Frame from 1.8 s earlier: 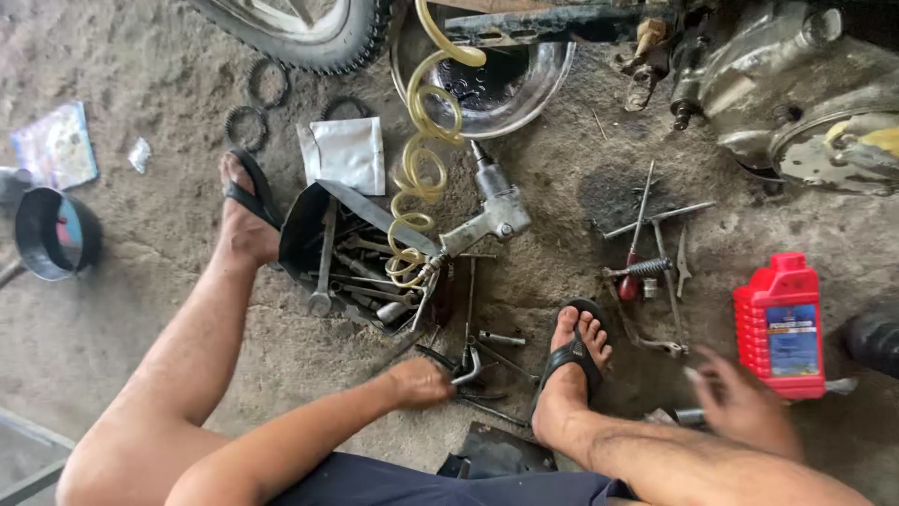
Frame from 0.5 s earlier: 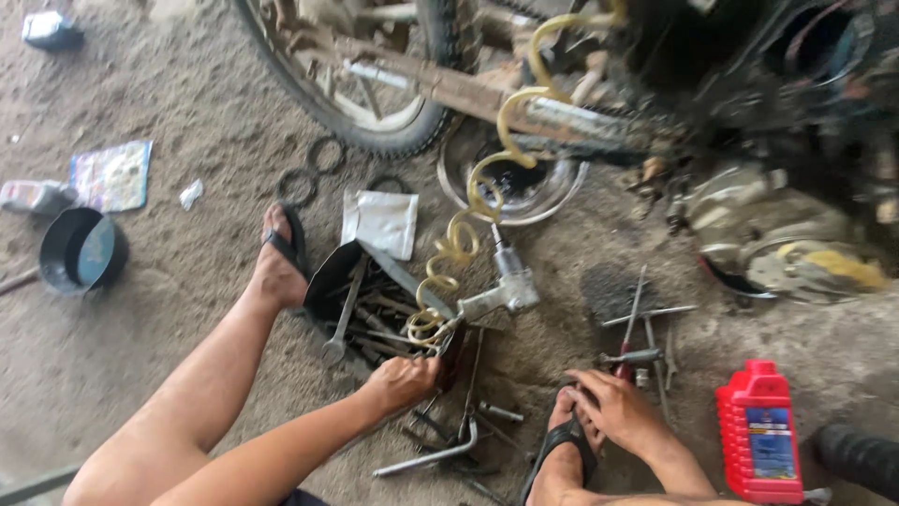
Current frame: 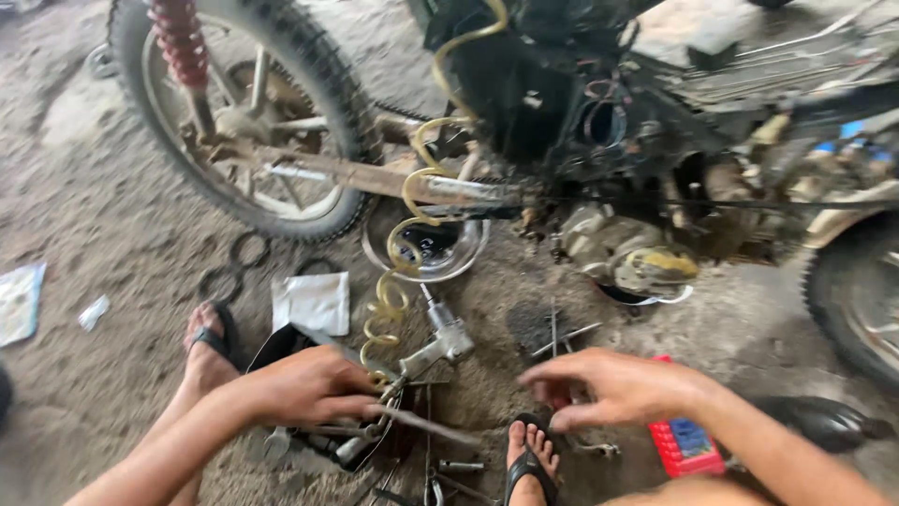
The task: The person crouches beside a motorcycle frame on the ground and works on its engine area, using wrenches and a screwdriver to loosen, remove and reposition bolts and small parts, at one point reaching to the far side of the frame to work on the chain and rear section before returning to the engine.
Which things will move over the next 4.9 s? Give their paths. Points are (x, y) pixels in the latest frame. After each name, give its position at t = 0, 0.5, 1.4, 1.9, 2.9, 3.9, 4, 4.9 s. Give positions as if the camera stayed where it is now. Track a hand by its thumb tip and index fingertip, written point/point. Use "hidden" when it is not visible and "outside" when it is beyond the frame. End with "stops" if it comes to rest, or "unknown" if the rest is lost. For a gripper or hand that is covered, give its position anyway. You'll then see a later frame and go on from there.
long T-handle socket wrench: (419, 422) (591, 343) (586, 288) (587, 290) (602, 270) (705, 313) (709, 315) (760, 371)
left hand: (374, 413)/(358, 407) (556, 284)/(529, 330) (542, 301)/(583, 316) (645, 334)/(608, 363) (587, 270)/(572, 319) (693, 371)/(678, 407) (688, 369)/(665, 403) (716, 405)/(678, 427)
right hand: (553, 423)/(517, 378) (604, 349)/(598, 335) (581, 342)/(578, 324) (569, 347)/(567, 351) (600, 333)/(599, 323) (682, 392)/(686, 387) (687, 389)/(693, 390) (713, 405)/(703, 410)

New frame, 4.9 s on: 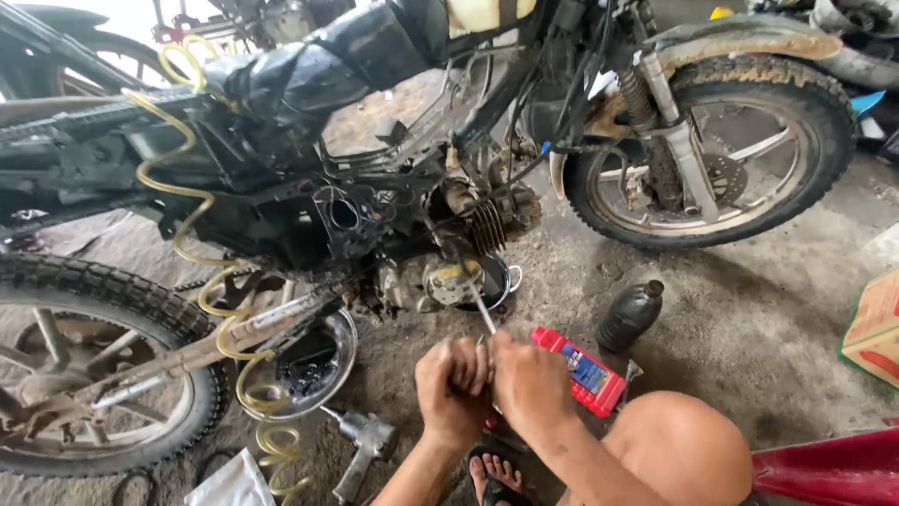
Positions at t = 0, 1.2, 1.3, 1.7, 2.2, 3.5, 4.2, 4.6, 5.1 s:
long T-handle socket wrench: (480, 306) (511, 244) (508, 242) (506, 258) (499, 295) (453, 376) (472, 365) (471, 339) (461, 402)
left hand: (435, 351)/(448, 381) (555, 253)/(540, 272) (559, 253)/(540, 270) (578, 264)/(559, 279) (526, 325)/(523, 335) (444, 323)/(451, 319) (448, 317)/(450, 306) (456, 344)/(479, 350) (439, 360)/(439, 345)
right hand: (500, 346)/(504, 353) (489, 302)/(489, 301) (497, 292)/(497, 291) (525, 304)/(517, 292) (504, 350)/(505, 351) (475, 386)/(467, 404) (478, 386)/(475, 388) (470, 383)/(474, 387) (471, 398)/(479, 409)

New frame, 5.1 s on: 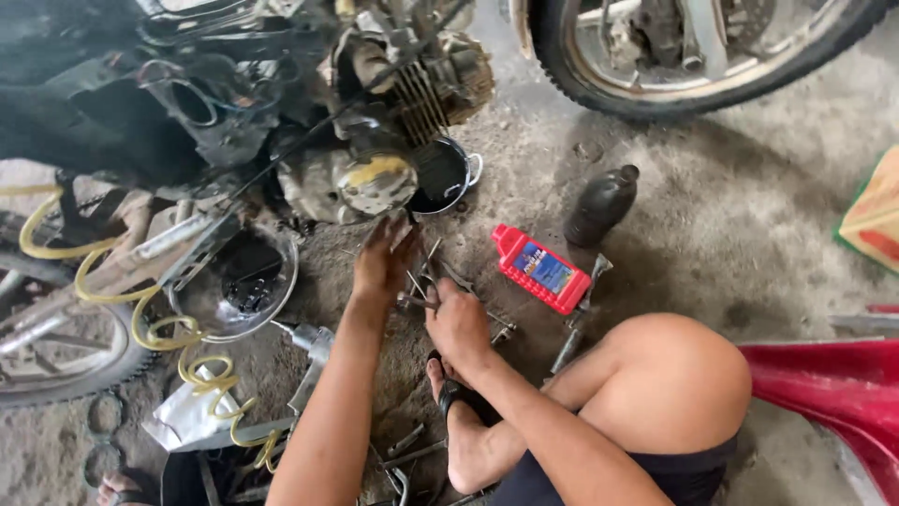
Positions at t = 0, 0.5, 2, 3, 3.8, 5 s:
long T-handle socket wrench: (419, 287) (425, 290) (437, 331) (412, 340) (425, 351) (420, 351)
left hand: (389, 234)/(388, 212) (389, 228)/(386, 220) (348, 315)/(410, 286) (320, 334)/(338, 292) (372, 334)/(374, 324) (422, 350)/(419, 341)
right hand: (431, 291)/(440, 301) (430, 321)/(445, 326) (438, 336)/(443, 329) (410, 349)/(413, 345) (435, 396)/(444, 392) (524, 298)/(528, 292)

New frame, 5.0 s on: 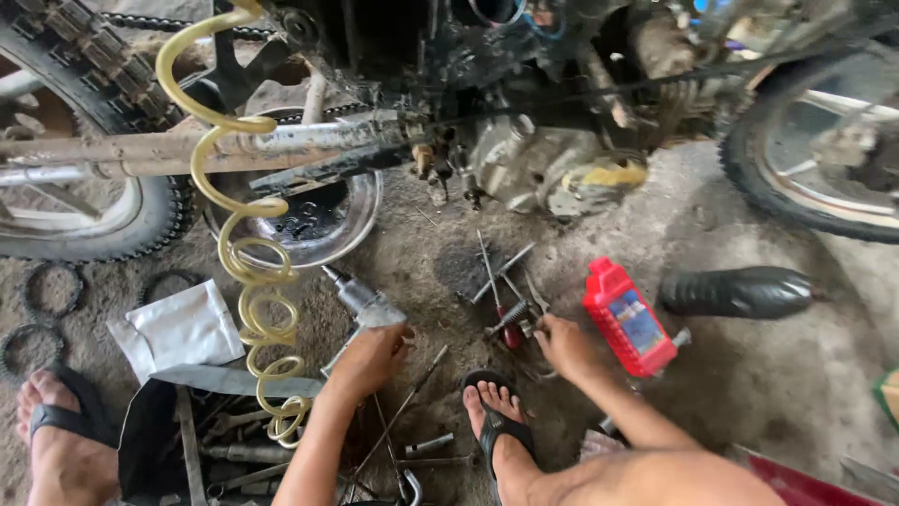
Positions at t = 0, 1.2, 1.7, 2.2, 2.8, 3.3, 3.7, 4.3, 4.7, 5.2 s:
red-handled screwdriver: (497, 295) (530, 276) (549, 326) (543, 271) (474, 219) (506, 259) (515, 290) (557, 292) (559, 283) (580, 275)
silver combination wrench: hidden hidden hidden (514, 170) (475, 188) (475, 217) (453, 312) (560, 213) (526, 226) (516, 164)
left hand: (410, 350)/(407, 336) (411, 480)/(412, 468) (411, 344)/(410, 338) (489, 174)/(470, 172) (467, 196)/(445, 207) (475, 235)/(476, 259) (434, 326)/(420, 335) (509, 165)/(542, 150) (514, 204)/(510, 189) (569, 205)/(547, 164)
right hand: (537, 332)/(542, 327) (516, 297)/(528, 300) (546, 321)/(541, 317) (530, 257)/(495, 268) (454, 214)/(434, 240) (506, 248)/(492, 251) (514, 308)/(508, 319) (554, 306)/(531, 300) (562, 323)/(550, 282) (579, 316)/(578, 263)

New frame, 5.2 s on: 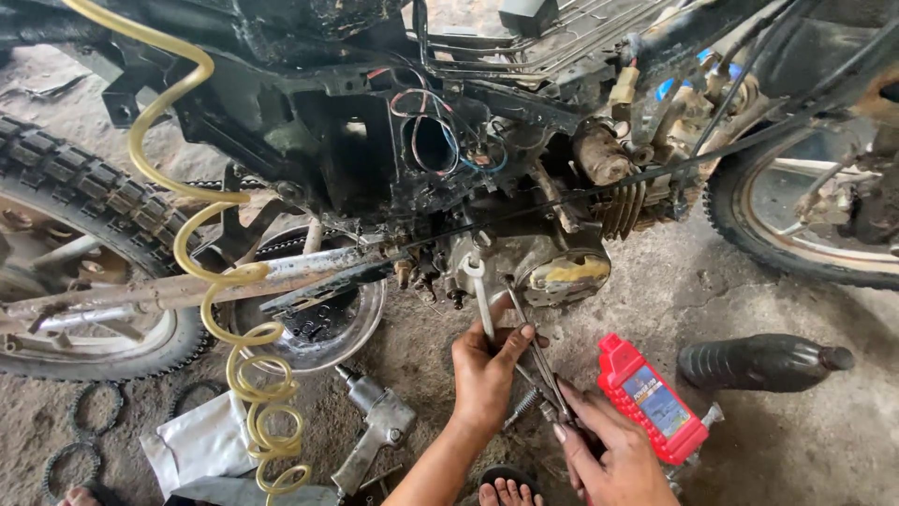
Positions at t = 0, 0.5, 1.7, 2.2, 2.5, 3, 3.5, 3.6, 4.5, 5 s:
red-handled screwdriver: (556, 391) (557, 392) (554, 406) (562, 415) (531, 436) (552, 404) (551, 411) (548, 411) (567, 402) (561, 397)
silver combination wrench: (483, 304) (483, 302) (476, 311) (465, 319) (461, 322) (458, 317) (456, 315) (456, 313) (508, 323) (514, 314)
left hand: (528, 331)/(512, 299) (523, 332)/(506, 297) (528, 333)/(535, 333) (511, 334)/(518, 334) (505, 331)/(514, 335) (506, 325)/(514, 327) (506, 323)/(514, 325) (506, 322)/(513, 326) (495, 286)/(491, 271) (484, 304)/(492, 265)
right hand: (559, 430)/(553, 379) (555, 430)/(553, 378) (600, 435)/(538, 388) (577, 452)/(587, 398) (542, 488)/(538, 437) (558, 456)/(565, 401) (556, 456)/(554, 401) (553, 453)/(554, 402) (593, 440)/(571, 401) (593, 433)/(564, 404)

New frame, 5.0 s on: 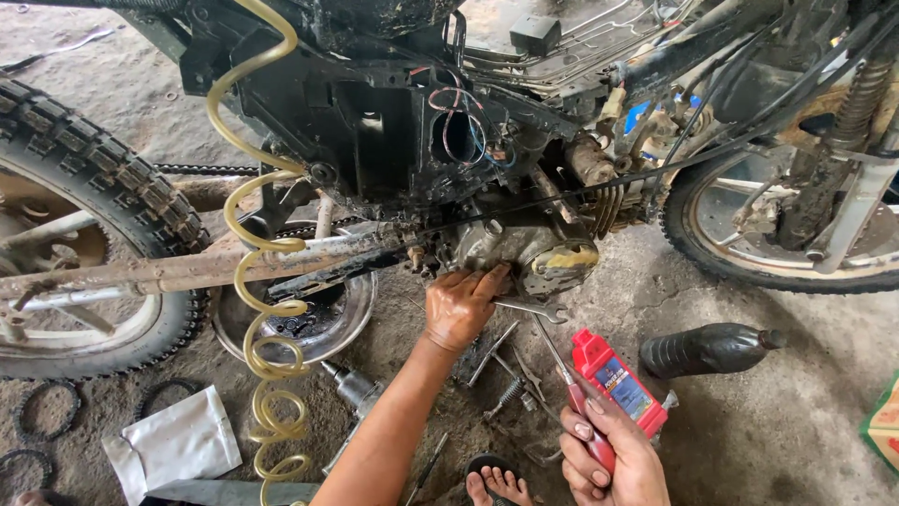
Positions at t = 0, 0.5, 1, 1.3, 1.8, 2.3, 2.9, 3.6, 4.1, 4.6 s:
red-handled screwdriver: (566, 377) (564, 373) (563, 377) (562, 380) (564, 383) (560, 389) (568, 388) (547, 396) stops
silver combination wrench: (520, 306) (509, 308) (511, 316) (485, 310) (489, 309) (481, 286) (488, 299) (487, 308) (477, 310) (472, 310)
left hand: (489, 299)/(505, 261) (501, 280)/(492, 261) (488, 291)/(494, 264) (478, 323)/(477, 334) (483, 321)/(480, 338) (456, 301)/(446, 305) (476, 312)/(462, 324) (491, 320)/(494, 337) (474, 315)/(468, 352) (473, 323)/(453, 349)
right hand: (597, 405)/(568, 383) (599, 403)/(560, 376) (595, 408)/(559, 382) (593, 408)/(558, 381) (596, 412)/(560, 383) (585, 419)/(556, 385) (592, 418)/(564, 383) (574, 429)/(547, 397) (566, 437)/(539, 403) (571, 436)/(547, 399)

